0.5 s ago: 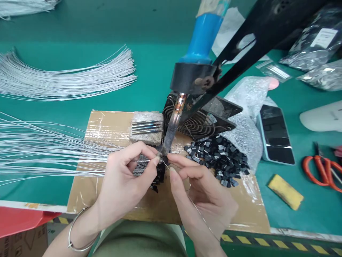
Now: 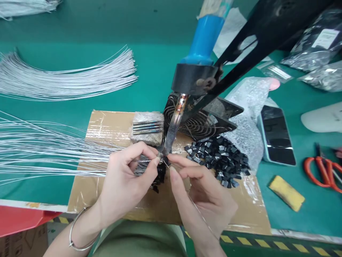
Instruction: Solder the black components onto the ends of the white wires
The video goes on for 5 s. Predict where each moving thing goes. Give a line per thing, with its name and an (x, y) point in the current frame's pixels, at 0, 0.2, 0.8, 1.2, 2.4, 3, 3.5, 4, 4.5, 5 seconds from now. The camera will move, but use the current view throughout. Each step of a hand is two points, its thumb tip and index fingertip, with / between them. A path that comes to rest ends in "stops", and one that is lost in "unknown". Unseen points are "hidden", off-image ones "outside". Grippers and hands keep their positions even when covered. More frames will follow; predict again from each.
thin solder wire: (196, 206) (196, 206) (196, 207) (196, 207) (195, 209) (235, 183) (232, 184) (225, 184) (223, 183) (213, 196)
pair of white wires: hidden hidden hidden hidden hidden hidden hidden (68, 108) (68, 108) (37, 149)
left hand: (155, 160)/(157, 167) (155, 161)/(157, 168) (155, 161)/(157, 169) (156, 160)/(158, 169) (154, 161)/(157, 169) (104, 110)/(109, 111) (89, 88)/(95, 90) (106, 108)/(107, 104) (108, 102)/(114, 103) (105, 161)/(100, 168)
right hand: (172, 171)/(174, 182) (171, 172)/(173, 181) (172, 171)/(173, 179) (170, 172)/(171, 179) (170, 174)/(171, 182) (261, 183)/(226, 170) (246, 177)/(217, 171) (234, 174)/(210, 174) (224, 170)/(207, 172) (222, 187)/(195, 184)

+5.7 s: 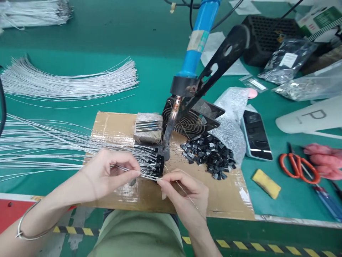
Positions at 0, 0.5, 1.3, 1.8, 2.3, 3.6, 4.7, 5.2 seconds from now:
thin solder wire: (185, 192) (182, 188) (184, 183) (184, 181) (185, 178) stops
pair of white wires: (80, 148) (83, 149) (89, 146) (87, 147) stops
left hand: (141, 172)/(136, 182) (158, 177)/(153, 187) (155, 164)/(151, 174) (154, 165)/(150, 175) (153, 167)/(150, 176) (154, 164)/(152, 172) stops
right hand: (158, 179)/(160, 186) (164, 174)/(162, 186) (163, 169)/(157, 166) (162, 169)/(158, 171) (162, 169)/(159, 173) (164, 165)/(158, 170) (162, 167)/(158, 170) (162, 167)/(160, 173)

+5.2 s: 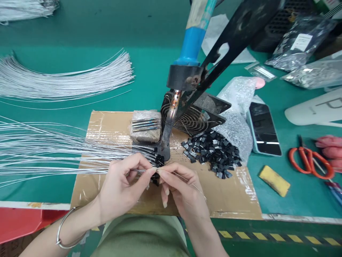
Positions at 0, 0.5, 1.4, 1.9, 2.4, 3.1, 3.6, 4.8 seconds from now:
thin solder wire: (186, 182) (185, 183) (216, 196) (225, 194) (198, 185) (196, 188) (194, 190) (196, 186)
pair of white wires: (77, 156) (77, 155) (79, 153) (78, 153) (80, 155) (81, 154) (81, 152) (85, 145)
small black component: hidden (192, 160) (193, 159) (191, 162) (162, 168) (162, 169) (159, 161) (163, 149)
left hand: (152, 168)/(151, 178) (151, 167)/(151, 175) (154, 167)/(153, 172) (152, 167)/(151, 172) (155, 170)/(153, 177) (156, 167)/(155, 174) (156, 162)/(154, 168) (158, 150)/(156, 155)
right hand: (161, 170)/(159, 176) (162, 171)/(158, 173) (196, 160)/(196, 159) (191, 166)/(194, 163) (165, 169)/(164, 165) (170, 166)/(162, 165) (186, 171)/(187, 192) (175, 165)/(179, 175)

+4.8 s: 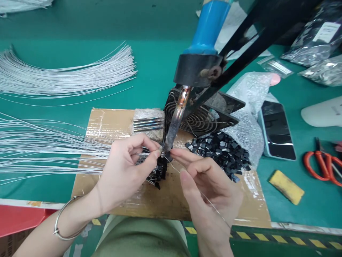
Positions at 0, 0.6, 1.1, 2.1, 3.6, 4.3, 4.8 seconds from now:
right hand: (179, 169)/(184, 180) (179, 170)/(184, 181) (178, 170)/(182, 181) (178, 171)/(182, 183) (176, 169)/(180, 181) (174, 169)/(178, 179) (174, 170)/(177, 179)

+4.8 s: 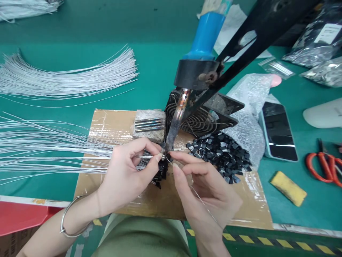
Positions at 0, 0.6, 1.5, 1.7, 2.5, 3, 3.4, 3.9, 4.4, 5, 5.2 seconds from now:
thin solder wire: (198, 197) (198, 197) (215, 190) (221, 193) (226, 192) (238, 196) (197, 203) (196, 202) (190, 202) (203, 189) (194, 192)
pair of white wires: (82, 147) (82, 147) (76, 152) hidden hidden hidden hidden hidden hidden hidden hidden
small black component: (166, 153) (166, 154) (161, 164) hidden hidden hidden hidden hidden hidden hidden hidden
pair of white wires: hidden hidden hidden hidden (68, 92) (52, 97) (78, 158) (81, 162) (79, 160) (83, 157) (83, 156)
left hand: (160, 156)/(161, 162) (160, 156)/(162, 162) (149, 163)/(155, 168) (128, 141)/(133, 144) (97, 84)/(99, 85) (81, 96)/(78, 102) (110, 167)/(107, 175) (121, 171)/(117, 178) (141, 182)/(141, 180) (158, 174)/(154, 182) (159, 173)/(153, 180)
right hand: (175, 170)/(177, 178) (174, 169)/(177, 177) (202, 165)/(204, 173) (207, 165)/(208, 173) (210, 163)/(208, 172) (230, 165)/(220, 169) (169, 185)/(165, 187) (160, 181)/(166, 188) (162, 183)/(164, 195) (207, 172)/(172, 172) (173, 174)/(162, 175)

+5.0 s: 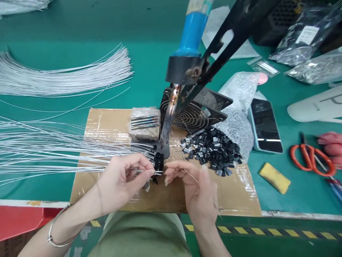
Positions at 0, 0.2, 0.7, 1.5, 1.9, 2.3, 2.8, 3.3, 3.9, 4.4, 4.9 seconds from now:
thin solder wire: (197, 181) (188, 185) (187, 187) (187, 183) (188, 183) (185, 184) (184, 185) (185, 184) (187, 182) (184, 186) (216, 196)
left hand: (154, 169)/(150, 177) (155, 169)/(150, 176) (153, 168)/(147, 176) (155, 171)/(149, 179) (153, 168)/(150, 176) (152, 167)/(151, 175) (154, 165)/(151, 173) (154, 166)/(151, 175) (153, 167)/(151, 175) (152, 167)/(152, 175) (152, 165)/(154, 169)
right hand: (200, 166)/(167, 167) (168, 169)/(158, 171) (162, 173)/(156, 171) (162, 171)/(159, 176) (163, 171)/(158, 173) (164, 169)/(159, 173) (161, 169)/(158, 167) (162, 170)/(159, 171) (163, 170)/(159, 174) (162, 168)/(158, 170) (193, 164)/(195, 163)

